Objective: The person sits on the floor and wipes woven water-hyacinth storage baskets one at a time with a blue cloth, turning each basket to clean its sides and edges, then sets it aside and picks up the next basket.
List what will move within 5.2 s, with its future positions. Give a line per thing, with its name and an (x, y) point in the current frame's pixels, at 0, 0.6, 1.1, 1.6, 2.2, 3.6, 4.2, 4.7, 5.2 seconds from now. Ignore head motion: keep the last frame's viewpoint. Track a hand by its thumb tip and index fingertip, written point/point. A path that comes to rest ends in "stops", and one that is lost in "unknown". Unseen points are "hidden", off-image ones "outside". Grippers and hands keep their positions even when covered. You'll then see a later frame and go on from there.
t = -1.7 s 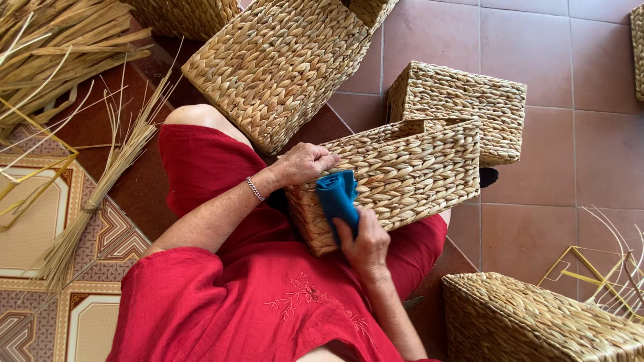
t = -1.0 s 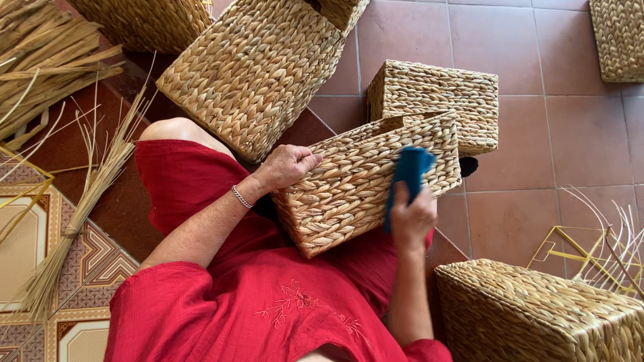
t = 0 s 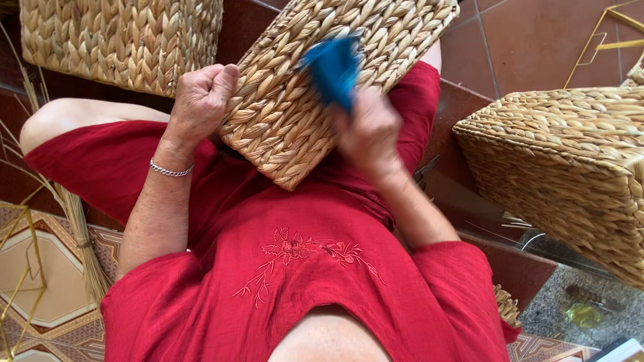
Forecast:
blue cloth: (333, 70) outside (422, 103) (439, 179) outside outside outside outside outside
larger woven basket: (327, 85) (334, 59) (328, 86) outside (70, 59) outside outside stops
left hand: (233, 67)/(229, 96) (250, 80)/(249, 93) (258, 90)/(257, 113) (120, 130)/(180, 153) outside outside outside/(12, 68) outside outside
right hand: (337, 103)/(354, 94) (447, 2)/(459, 5) (442, 97)/(415, 87) (461, 124)/(411, 71) unknown

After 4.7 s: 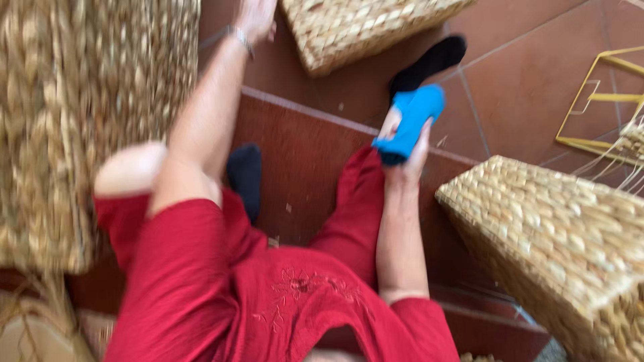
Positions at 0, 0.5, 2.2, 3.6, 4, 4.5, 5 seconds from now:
blue cloth: (413, 121) (420, 66) (475, 164) (391, 77) (287, 252) (362, 49) (277, 256)
smaller woven basket: (367, 25) outside (377, 117) (336, 156) (336, 160) (325, 169) (364, 142)
left hand: outside/(278, 1) outside (357, 105)/(316, 106) (281, 173)/(299, 174) (256, 159)/(316, 137) (267, 154)/(327, 139) (285, 144)/(340, 130)
right hand: (438, 117)/(409, 108) (438, 62)/(412, 68) (482, 189)/(472, 153) (384, 104)/(422, 85) (303, 266)/(306, 256) (353, 77)/(394, 58) (292, 269)/(295, 263)

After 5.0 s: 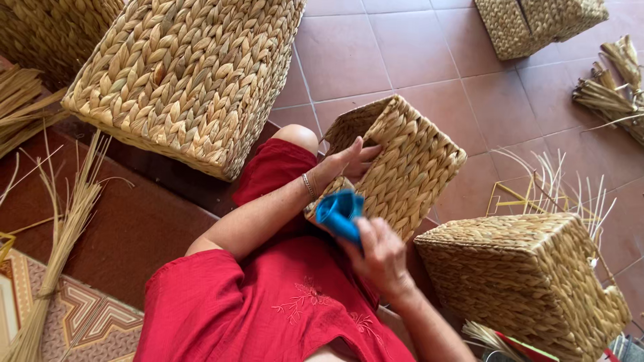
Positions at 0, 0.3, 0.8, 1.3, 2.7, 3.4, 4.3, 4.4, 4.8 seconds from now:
blue cloth: (340, 214) (428, 110) (349, 204) (427, 130) (391, 174) (418, 162) (466, 175) (459, 165) (366, 196)
smaller woven basket: (392, 169) (366, 183) (387, 170) (368, 186) (363, 198) (354, 212) (389, 198) (393, 185) (378, 147)
left hand: (359, 140)/(384, 151) (352, 142)/(380, 153) (355, 137)/(383, 148) (354, 139)/(385, 151) (349, 156)/(370, 167) (372, 141)/(382, 157) (401, 143)/(403, 155) (390, 132)/(392, 145) (345, 177)/(335, 180)
right hand: (346, 234)/(361, 214) (416, 120)/(441, 114) (347, 224)/(364, 207) (419, 142)/(444, 132) (378, 196)/(403, 185) (410, 179)/(438, 171) (460, 176)/(466, 169) (452, 172)/(463, 165) (361, 202)/(375, 192)

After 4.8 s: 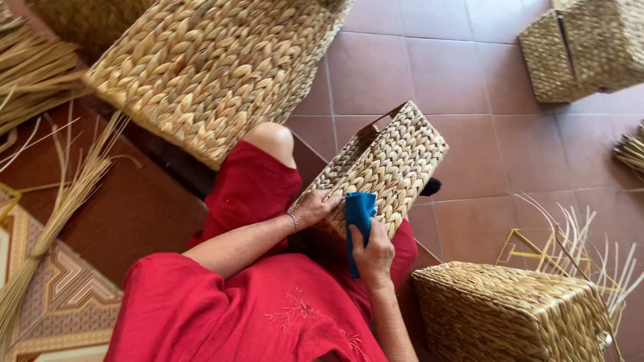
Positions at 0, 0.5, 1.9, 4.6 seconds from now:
blue cloth: (359, 221) (353, 198) (330, 223) hidden
smaller woven basket: (382, 173) (378, 177) (372, 177) (316, 225)
left hand: (343, 197)/(334, 199) (330, 179)/(328, 188) (325, 174)/(319, 183) (279, 197)/(287, 213)
right hand: (353, 227)/(369, 219) (350, 204)/(367, 197) (323, 237)/(339, 228) unknown

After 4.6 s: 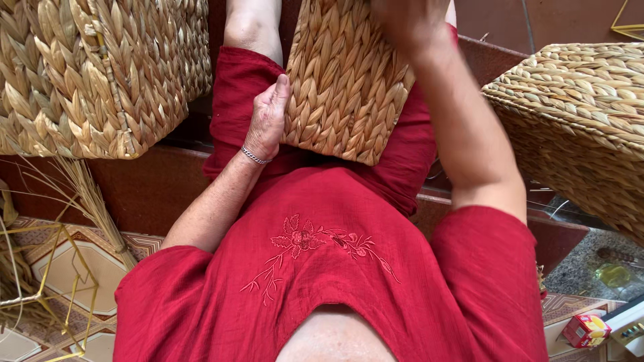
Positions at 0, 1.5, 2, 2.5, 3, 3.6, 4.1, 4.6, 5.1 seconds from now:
blue cloth: hidden hidden (340, 63) (339, 94) (338, 120) (333, 120) (326, 121) outside (353, 16)
smaller woven basket: (344, 80) (345, 72) (392, 6) (369, 11) outside outside outside (358, 15) (351, 21)
left hand: (281, 78)/(303, 86) (279, 80)/(292, 85) (295, 62)/(315, 72) (299, 65)/(314, 68) (304, 61)/(310, 58) (277, 30)/(270, 9) outside outside/(320, 12) outside/(318, 1)

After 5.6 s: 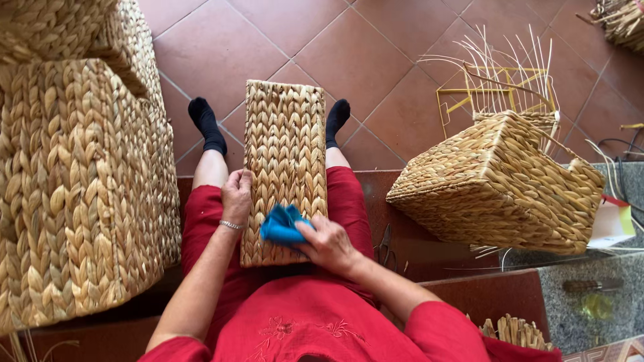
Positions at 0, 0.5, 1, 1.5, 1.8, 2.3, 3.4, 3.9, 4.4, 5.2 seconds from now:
blue cloth: (285, 226) (284, 73) (289, 225) (302, 128) (330, 104) (376, 159) (379, 175) (302, 86) (302, 189) (298, 189)
smaller woven basket: (285, 171) (278, 178) (283, 174) (283, 175) (286, 167) (299, 141) (300, 154) (315, 167) (321, 129) (316, 141)
left hand: (249, 166)/(253, 168) (241, 167)/(248, 170) (244, 158)/(250, 157) (250, 124)/(258, 132) (249, 118)/(260, 128) (245, 168)/(250, 178) (246, 193)/(263, 190) (270, 200)/(282, 206) (275, 170)/(288, 174) (265, 188)/(273, 197)
right hand: (297, 244)/(298, 224) (282, 89)/(295, 79) (299, 246)/(302, 226) (305, 136)/(312, 127) (333, 98)/(328, 96) (382, 156)/(373, 146) (373, 186)/(376, 177) (316, 111)/(321, 87) (325, 206)/(319, 182) (316, 212)/(315, 185)

